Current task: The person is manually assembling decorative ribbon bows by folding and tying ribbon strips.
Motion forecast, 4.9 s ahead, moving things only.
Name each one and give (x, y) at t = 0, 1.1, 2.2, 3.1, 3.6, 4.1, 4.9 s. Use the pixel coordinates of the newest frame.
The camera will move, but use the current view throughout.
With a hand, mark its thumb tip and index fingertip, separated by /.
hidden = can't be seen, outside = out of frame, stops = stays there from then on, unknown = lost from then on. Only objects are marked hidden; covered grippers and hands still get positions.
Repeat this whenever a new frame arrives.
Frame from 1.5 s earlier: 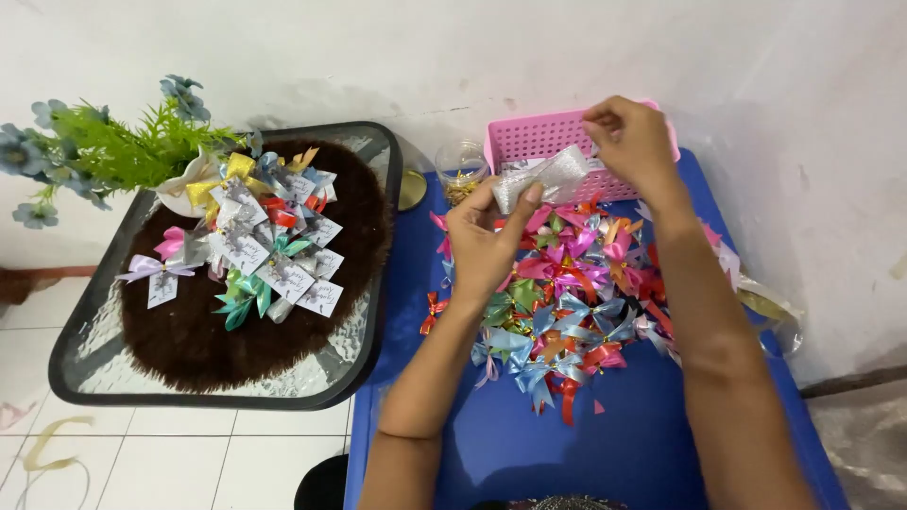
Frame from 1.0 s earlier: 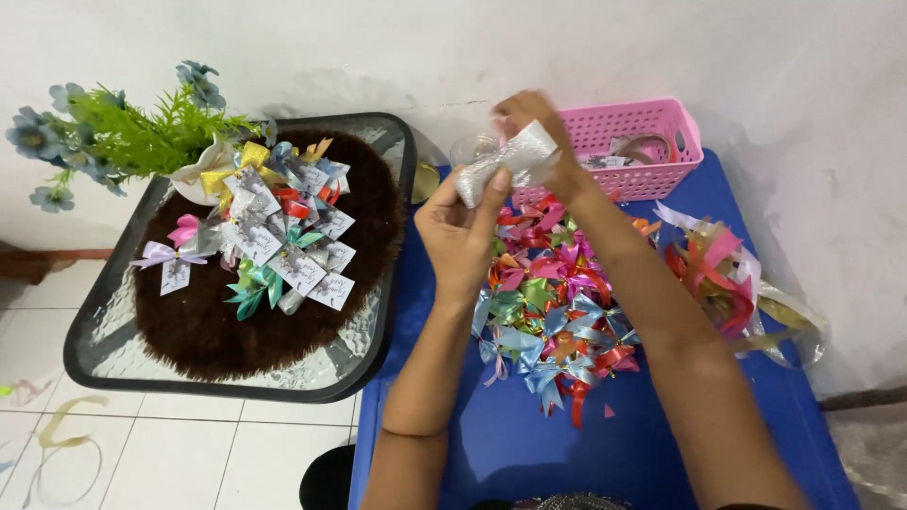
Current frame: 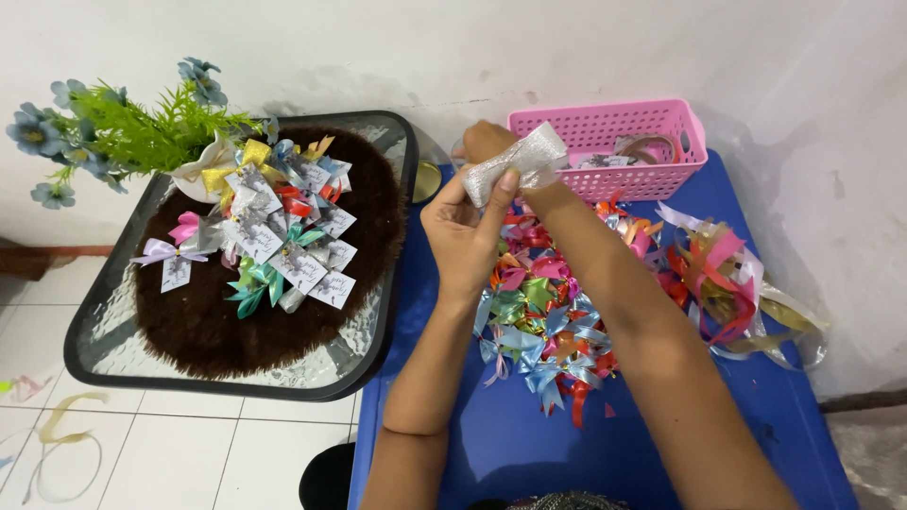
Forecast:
silver ribbon bow: (516, 163) (520, 166) (567, 194) (578, 205) (582, 222) (581, 218) (580, 207)
gold twist tie: hidden (548, 110) (643, 231) (639, 257) (663, 248) (652, 257) (651, 263)
left hand: (520, 177)/(513, 185) (518, 180)/(516, 184) (570, 203)/(565, 198) (561, 214)/(571, 205) (572, 222)/(585, 216) (581, 224)/(585, 212) (580, 218)/(581, 210)
right hand: (451, 166)/(471, 163) (566, 106)/(547, 94) (586, 200)/(594, 197) (598, 209)/(590, 195) (607, 204)/(608, 213) (602, 212)/(598, 207) (599, 204)/(589, 211)

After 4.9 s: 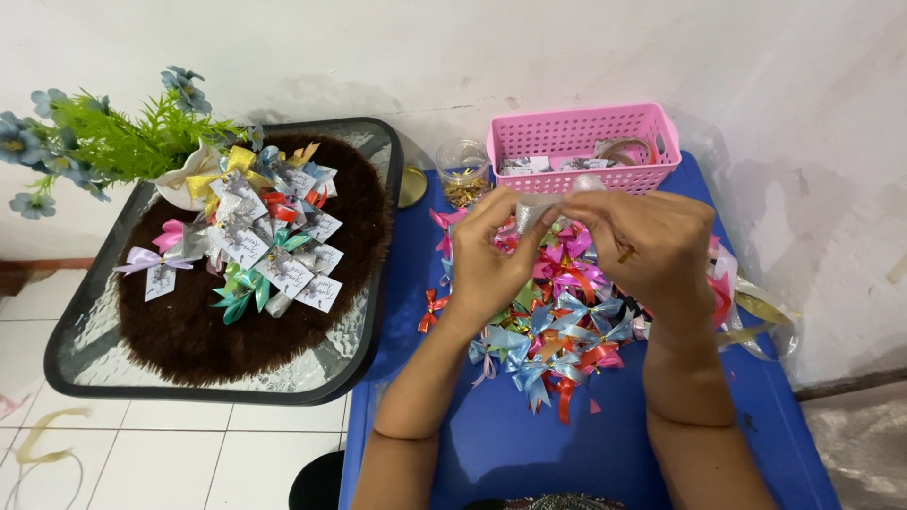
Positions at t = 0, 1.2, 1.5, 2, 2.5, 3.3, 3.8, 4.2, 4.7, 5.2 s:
silver ribbon bow: (556, 203) (590, 250) (590, 259) (601, 274) (592, 251) (528, 202) (560, 216) (559, 210) (562, 209) (537, 198)
gold twist tie: (624, 254) (585, 253) (581, 266) (595, 286) (589, 253) (531, 204) (564, 215) (557, 216) (559, 209) (534, 199)
left hand: (556, 213)/(557, 205) (586, 259)/(593, 239) (588, 263)/(594, 246) (583, 286)/(594, 262) (584, 273)/(588, 250) (527, 200)/(525, 199) (556, 221)/(564, 217) (556, 224)/(555, 217) (557, 220)/(552, 211) (538, 206)/(531, 196)
right hand: (573, 199)/(564, 205) (582, 245)/(590, 243) (592, 274)/(589, 259) (620, 295)/(606, 275) (586, 261)/(593, 240) (527, 226)/(572, 148) (595, 207)/(645, 140) (587, 213)/(638, 128) (568, 210)/(619, 151) (543, 228)/(567, 166)

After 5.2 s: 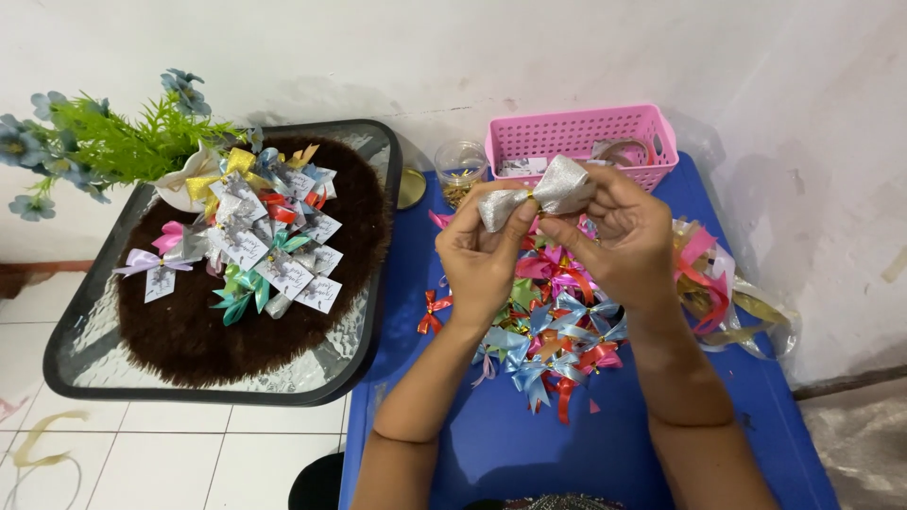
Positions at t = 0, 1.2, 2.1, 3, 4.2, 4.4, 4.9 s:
silver ribbon bow: (534, 195) (550, 205) (558, 206) (549, 211) (515, 199) (522, 196) (546, 207)
gold twist tie: (531, 197) (549, 205) (558, 206) (546, 205) (518, 209) (527, 212) (548, 217)
left hand: (535, 204)/(528, 194) (547, 210)/(541, 206) (556, 215)/(548, 195) (550, 214)/(526, 205) (510, 196)/(490, 202) (519, 195)/(498, 204) (555, 211)/(536, 210)
right hand: (541, 226)/(564, 163) (553, 210)/(569, 194) (565, 205)/(564, 207) (548, 217)/(553, 199) (541, 211)/(529, 218) (544, 211)/(528, 215) (567, 194)/(555, 211)

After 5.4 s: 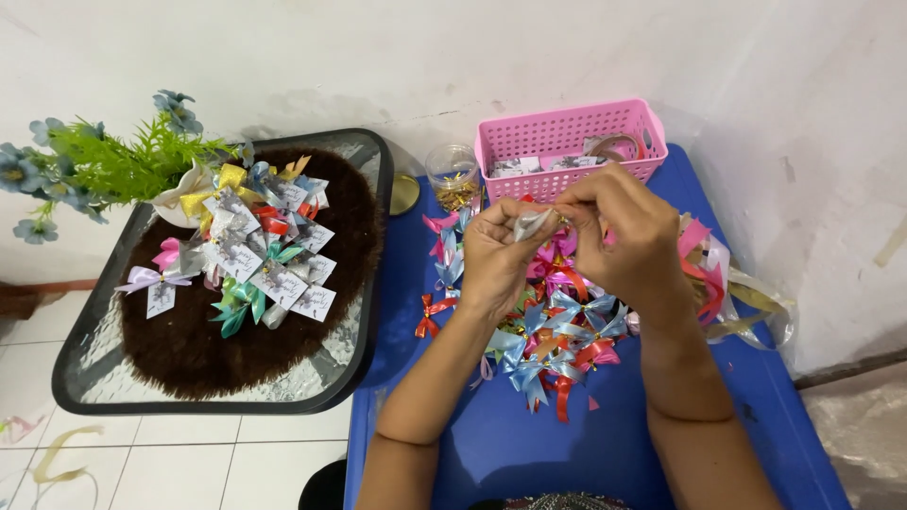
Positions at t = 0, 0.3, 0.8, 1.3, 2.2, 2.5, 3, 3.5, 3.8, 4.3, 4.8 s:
silver ribbon bow: (541, 222) (549, 234) (563, 256) (561, 260) (556, 230) (550, 221) (543, 216) (551, 221) stops
gold twist tie: (552, 224) (565, 227) (574, 240) (574, 242) (555, 227) (547, 220) (542, 211) (551, 217) (558, 219) (569, 221) (552, 214)
left hand: (555, 221)/(540, 216) (562, 237)/(546, 225) (569, 259)/(561, 251) (568, 257)/(558, 257) (553, 242)/(536, 242) (543, 234)/(529, 232) (544, 226)/(522, 226) (550, 233)/(527, 229) (548, 227)/(531, 227) (556, 234)/(534, 232) (556, 231)/(531, 237)
right hand: (556, 196)/(560, 212) (565, 199)/(567, 220) (576, 215)/(576, 224) (582, 214)/(582, 228) (568, 246)/(575, 158) (556, 227)/(582, 167) (548, 222)/(567, 161) (553, 225)/(565, 195) (551, 213)/(556, 192) (556, 206)/(562, 212) (543, 208)/(552, 216)

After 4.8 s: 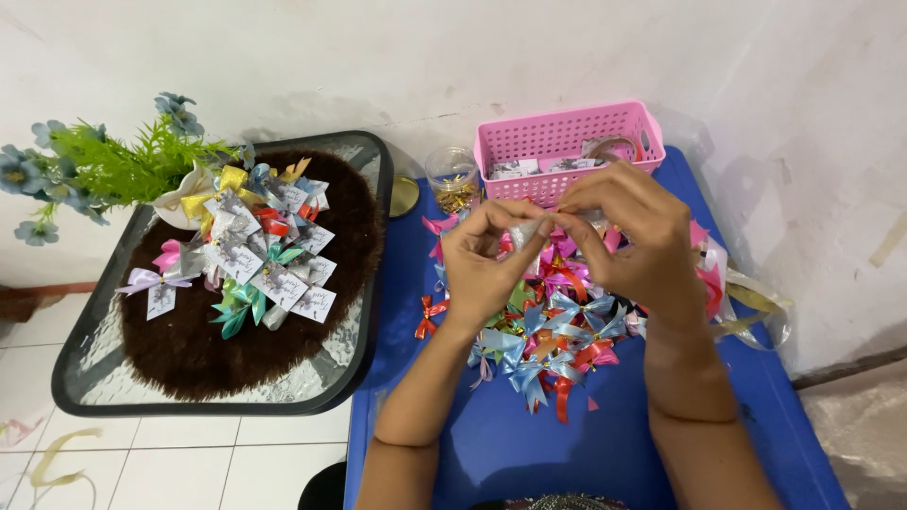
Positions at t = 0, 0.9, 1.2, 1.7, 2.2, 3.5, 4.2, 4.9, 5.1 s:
silver ribbon bow: (548, 225) (557, 225) (565, 228) (559, 229) (543, 218) (567, 233) (589, 256) (539, 210) (539, 210)
gold twist tie: (554, 213) (567, 229) (566, 224) (559, 224) (543, 222) hidden (587, 236) (532, 213) (532, 211)
left hand: (558, 230)/(533, 236) (555, 235)/(528, 240) (564, 244)/(542, 240) (560, 238)/(553, 224) (531, 212)/(532, 209) (569, 231)/(571, 231) (576, 256)/(585, 255) (529, 215)/(521, 222) (530, 216)/(521, 220)
right hand: (546, 207)/(555, 214) (567, 231)/(561, 198) (568, 235)/(572, 218) (563, 234)/(571, 218) (542, 225)/(566, 171) (566, 198)/(576, 210) (585, 220)/(584, 213) (542, 225)/(538, 203) (536, 226)/(533, 208)

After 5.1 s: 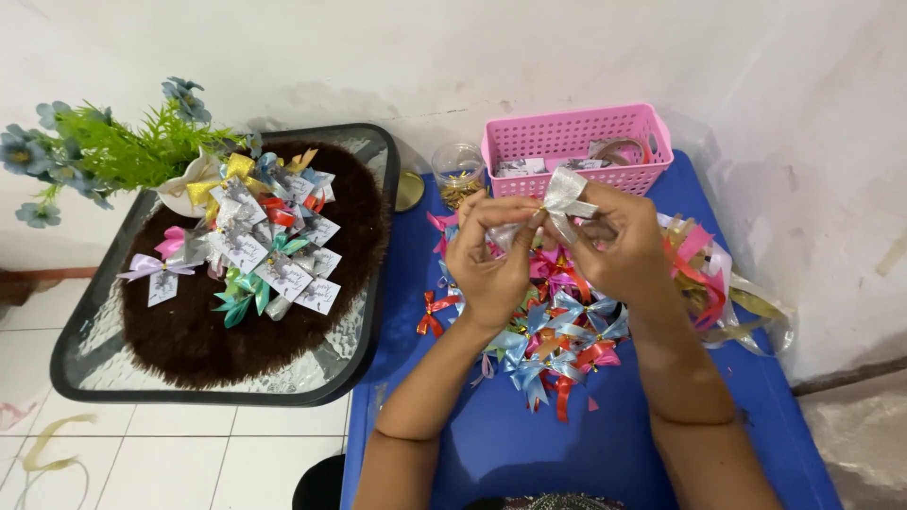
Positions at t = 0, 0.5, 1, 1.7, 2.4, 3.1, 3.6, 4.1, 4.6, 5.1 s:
silver ribbon bow: (550, 208) (558, 215) (557, 217) (562, 215) (552, 201) (550, 209) (544, 208) (552, 215) (519, 199) (519, 204)
gold twist tie: (543, 210) (555, 209) (558, 211) (563, 214) (552, 207) (549, 211) (546, 208) (554, 211) (520, 201) (520, 208)
left hand: (541, 214)/(532, 218) (553, 218)/(546, 222) (564, 223)/(553, 203) (566, 223)/(561, 208) (547, 209)/(543, 205) (560, 224)/(548, 200) (561, 220)/(549, 201) (557, 217)/(551, 212) (518, 201)/(517, 201) (515, 200)/(516, 201)
right hand: (546, 225)/(544, 206) (557, 207)/(566, 202) (556, 210)/(566, 207) (565, 216)/(573, 209) (557, 206)/(565, 190) (545, 218)/(549, 203) (553, 205)/(559, 195) (561, 203)/(564, 201) (545, 226)/(573, 216) (521, 204)/(520, 208)

